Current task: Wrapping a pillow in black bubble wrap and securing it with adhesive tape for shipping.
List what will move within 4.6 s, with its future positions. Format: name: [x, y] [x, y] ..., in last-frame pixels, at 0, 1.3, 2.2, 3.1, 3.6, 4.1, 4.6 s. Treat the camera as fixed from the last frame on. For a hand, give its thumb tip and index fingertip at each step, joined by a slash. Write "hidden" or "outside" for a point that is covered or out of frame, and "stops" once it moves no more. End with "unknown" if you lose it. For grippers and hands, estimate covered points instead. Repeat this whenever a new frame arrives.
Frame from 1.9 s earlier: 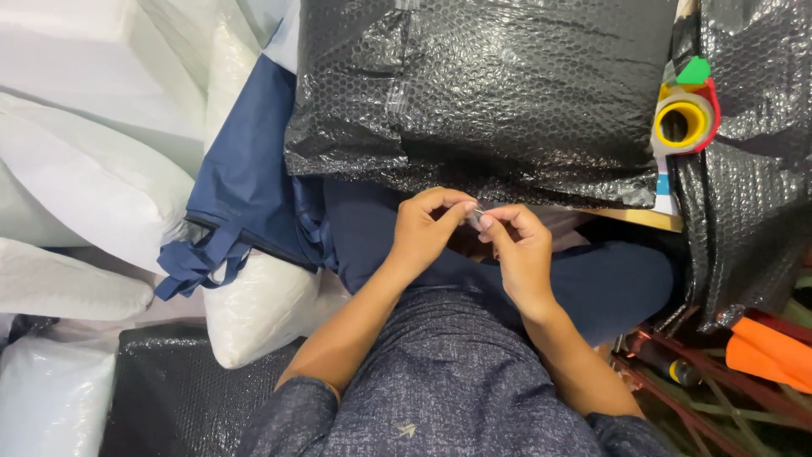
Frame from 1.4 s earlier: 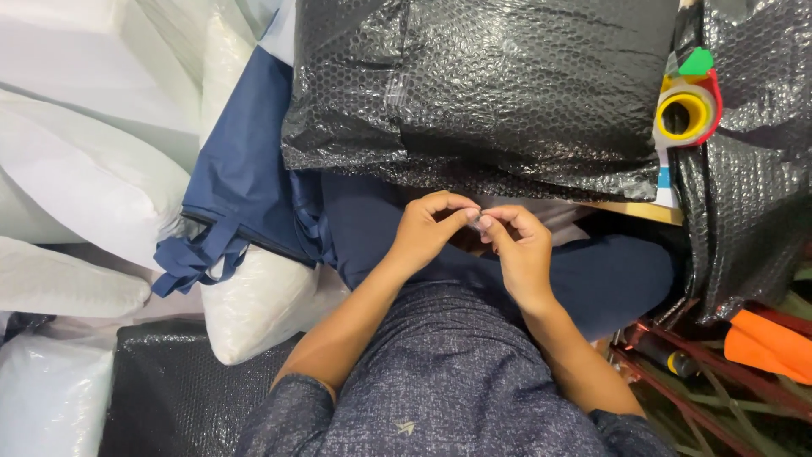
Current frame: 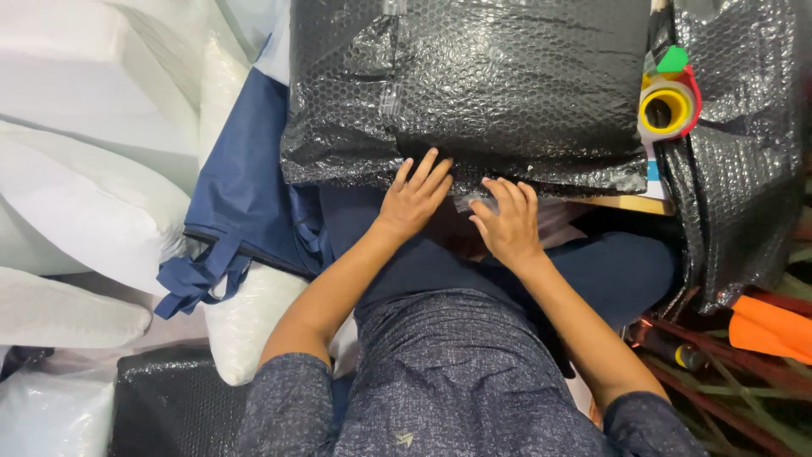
pillow wrapped in black bubble wrap: [467, 91] [470, 83] [470, 79] [468, 71] [465, 70] stops
piece of clear adhesive tape: [471, 203] [493, 169] [494, 161] [505, 156] [498, 159] [498, 149] [508, 151]
left hand: [444, 183]/[448, 178] [424, 186]/[414, 166] [413, 167]/[417, 151] [463, 155]/[451, 152] [467, 156]/[458, 151] [468, 153]/[454, 153] [466, 152]/[450, 154]
right hand: [470, 211]/[471, 201] [500, 167]/[502, 166] [495, 165]/[501, 158] [499, 158]/[512, 149] [495, 164]/[506, 158] [497, 156]/[507, 145] [498, 151]/[515, 142]

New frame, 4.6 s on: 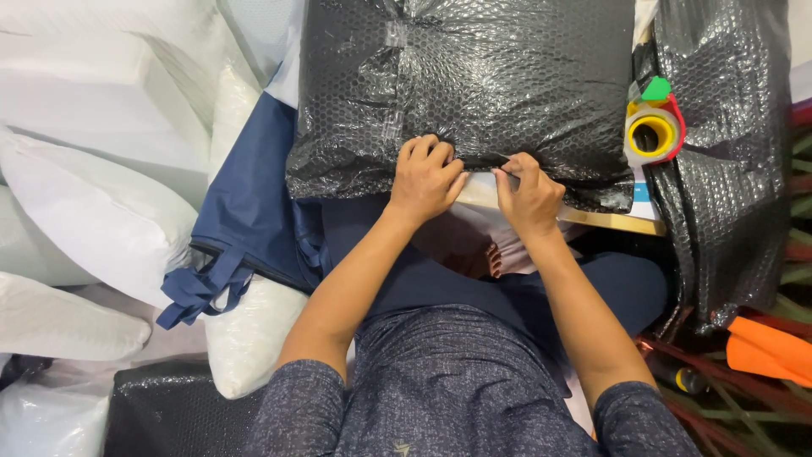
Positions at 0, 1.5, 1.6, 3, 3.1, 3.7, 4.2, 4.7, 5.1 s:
piece of clear adhesive tape: [507, 168] [476, 176] [475, 174] [476, 167] [477, 168] hidden hidden hidden hidden
left hand: [467, 168]/[452, 170] [458, 170]/[461, 151] [457, 171]/[460, 150] [456, 170]/[459, 149] [456, 170]/[459, 149] [458, 169]/[459, 149] [465, 169]/[456, 145] stops
right hand: [497, 167]/[514, 159] [482, 175]/[482, 177] [479, 176]/[482, 175] [478, 168]/[508, 170] [481, 171]/[511, 170] [487, 176]/[513, 174] [487, 171]/[510, 172] [487, 165]/[511, 172] [527, 189]/[546, 184]

